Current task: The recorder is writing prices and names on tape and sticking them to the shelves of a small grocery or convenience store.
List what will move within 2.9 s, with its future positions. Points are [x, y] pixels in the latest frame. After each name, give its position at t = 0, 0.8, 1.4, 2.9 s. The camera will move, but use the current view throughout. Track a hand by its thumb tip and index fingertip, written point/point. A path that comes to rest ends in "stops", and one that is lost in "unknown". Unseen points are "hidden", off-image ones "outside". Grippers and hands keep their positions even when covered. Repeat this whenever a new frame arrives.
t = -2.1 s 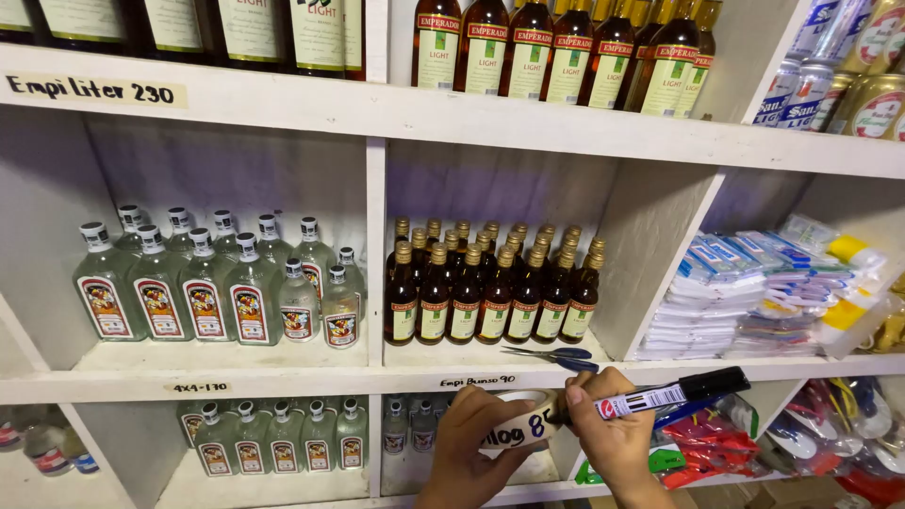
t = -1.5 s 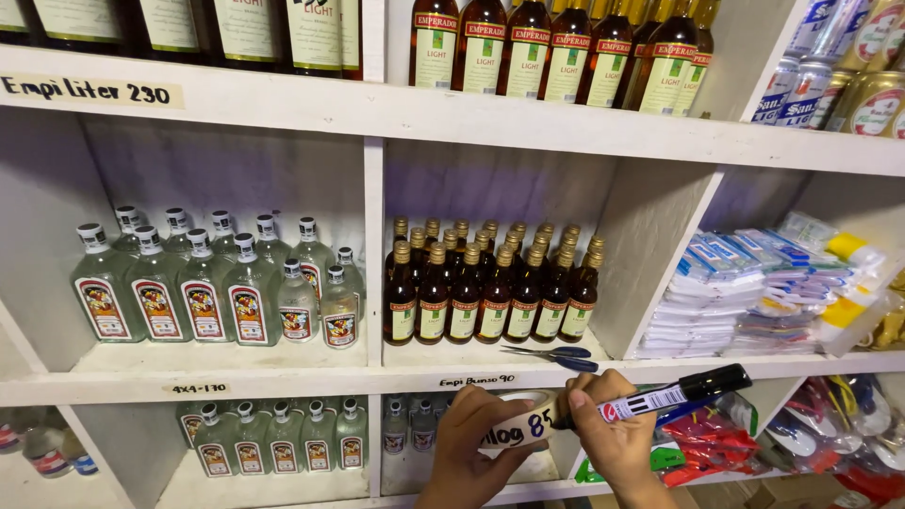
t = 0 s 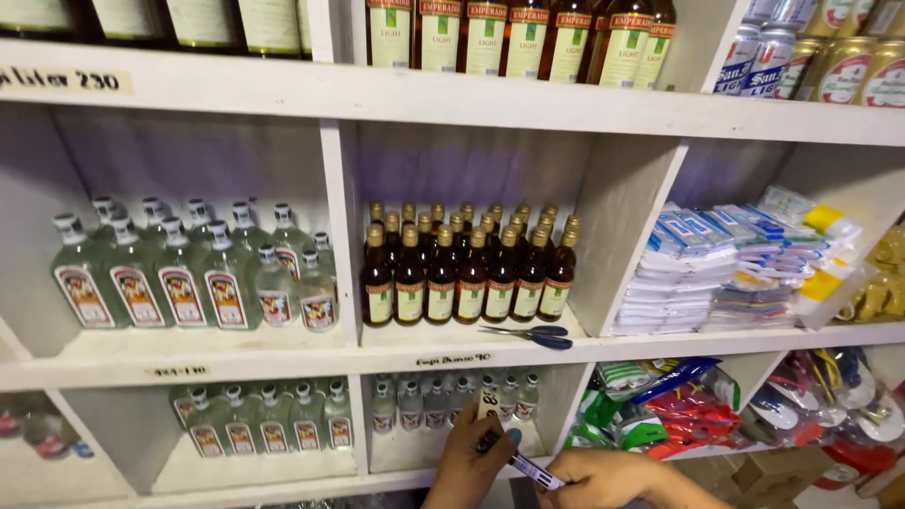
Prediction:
black permanent marker: [526, 467] [472, 354] [454, 333] [458, 330]
roll of masking tape: [488, 414] [436, 443] [408, 426] [501, 455]
left hand: [515, 439]/[502, 448] [439, 462]/[405, 408] [402, 424]/[386, 386] [493, 436]/[463, 424]
right hand: [557, 502]/[566, 508] [474, 357]/[489, 340] [462, 336]/[471, 324] [550, 470]/[531, 441]

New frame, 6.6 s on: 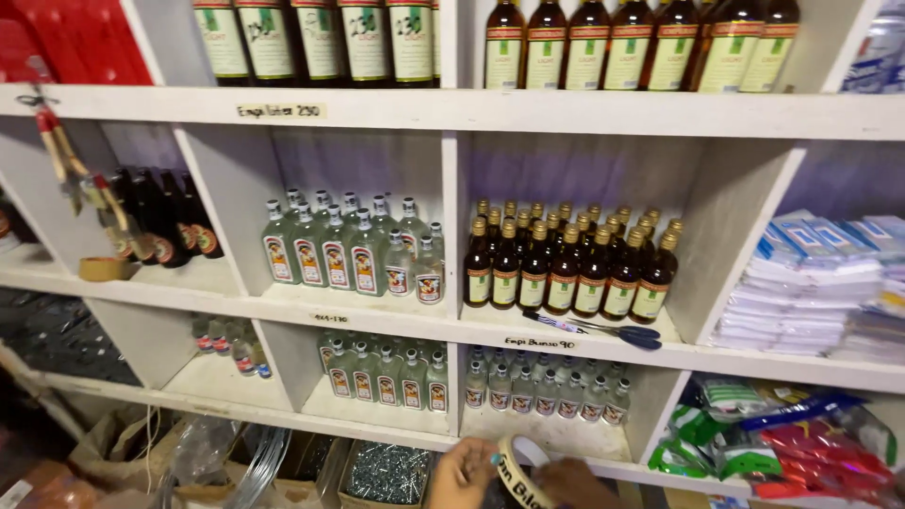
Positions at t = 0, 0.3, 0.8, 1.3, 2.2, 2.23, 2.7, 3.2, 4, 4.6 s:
roll of masking tape: [523, 474] [529, 444] [567, 443] [598, 446] [587, 484] [585, 483] [581, 473] [577, 469] [573, 458] [571, 453]
tape label reading Gin Bilog 85: hidden [515, 453] [515, 432] [524, 442] [542, 465] [541, 463] [544, 444] [539, 438] [543, 427] [543, 425]
left hand: [490, 464]/[495, 451] [494, 425]/[496, 418] [475, 415]/[476, 410] [483, 439]/[476, 428] [517, 463]/[517, 459] [517, 463]/[517, 459] [518, 447]/[518, 445] [516, 442]/[515, 437] [521, 432]/[518, 430] [522, 432]/[519, 430]

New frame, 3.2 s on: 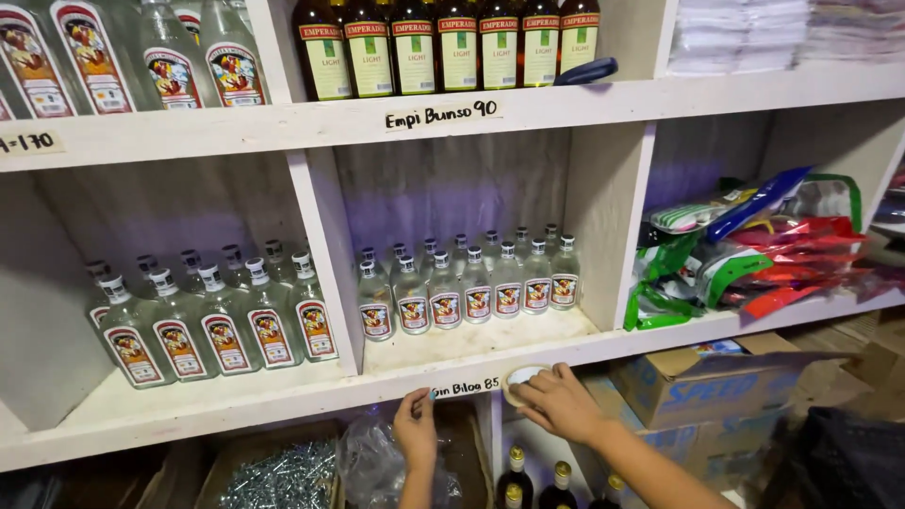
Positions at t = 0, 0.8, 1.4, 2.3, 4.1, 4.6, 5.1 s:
roll of masking tape: [529, 385] [518, 377] [514, 373] [515, 362] [514, 375] [520, 383] [521, 378]
blue-handled scissors: [583, 73] [583, 73] [583, 73] [583, 73] [583, 73] [583, 73] [563, 96]
tape label reading Gin Bilog 85: [465, 387] [467, 378] [465, 375] [462, 366] [454, 367] stops
left hand: [428, 396]/[426, 390] [433, 382]/[429, 380] [434, 380]/[430, 379] [435, 371]/[428, 373] [458, 396]/[433, 373] [501, 378]/[512, 370] [499, 373]/[501, 365]
right hand: [522, 413]/[513, 392] [506, 407]/[503, 392] [504, 401]/[497, 386] [505, 391]/[492, 374] [519, 403]/[510, 384] [534, 399]/[526, 382] [569, 123]/[566, 73]

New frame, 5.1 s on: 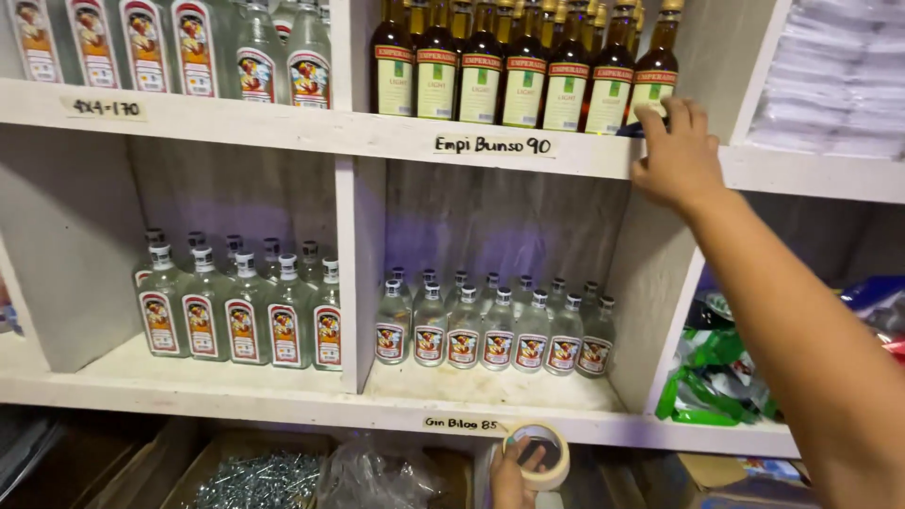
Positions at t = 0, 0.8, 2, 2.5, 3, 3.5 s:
blue-handled scissors: [639, 129] [625, 125] [596, 161] [579, 353] [531, 382] [523, 381]
right hand: [641, 163]/[646, 107] [635, 185]/[650, 174] [604, 204]/[616, 194] [578, 366]/[566, 333] [556, 401]/[549, 366] [545, 395]/[537, 362]

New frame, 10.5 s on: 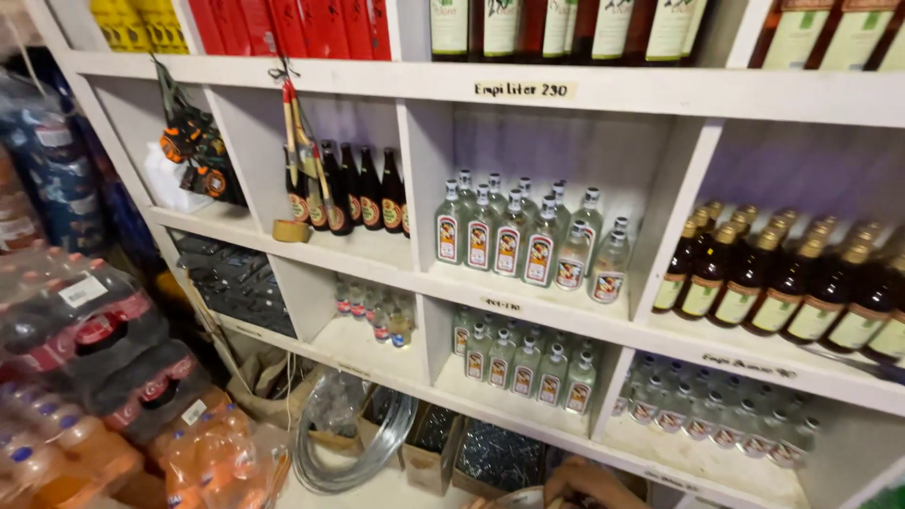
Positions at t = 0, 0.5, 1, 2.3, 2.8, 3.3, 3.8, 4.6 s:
black permanent marker: hidden [579, 428] [567, 396] [531, 310] [544, 313] [539, 329] stops
roll of masking tape: hidden hidden [524, 420] [437, 357] [455, 351] [453, 354] [450, 358] [441, 358]
right hand: [557, 505]/[555, 505] [554, 428]/[553, 435] [539, 397]/[537, 403] [480, 338]/[491, 332] [486, 326]/[503, 334] [499, 340]/[494, 336] [495, 339]/[501, 335] [477, 334]/[492, 340]

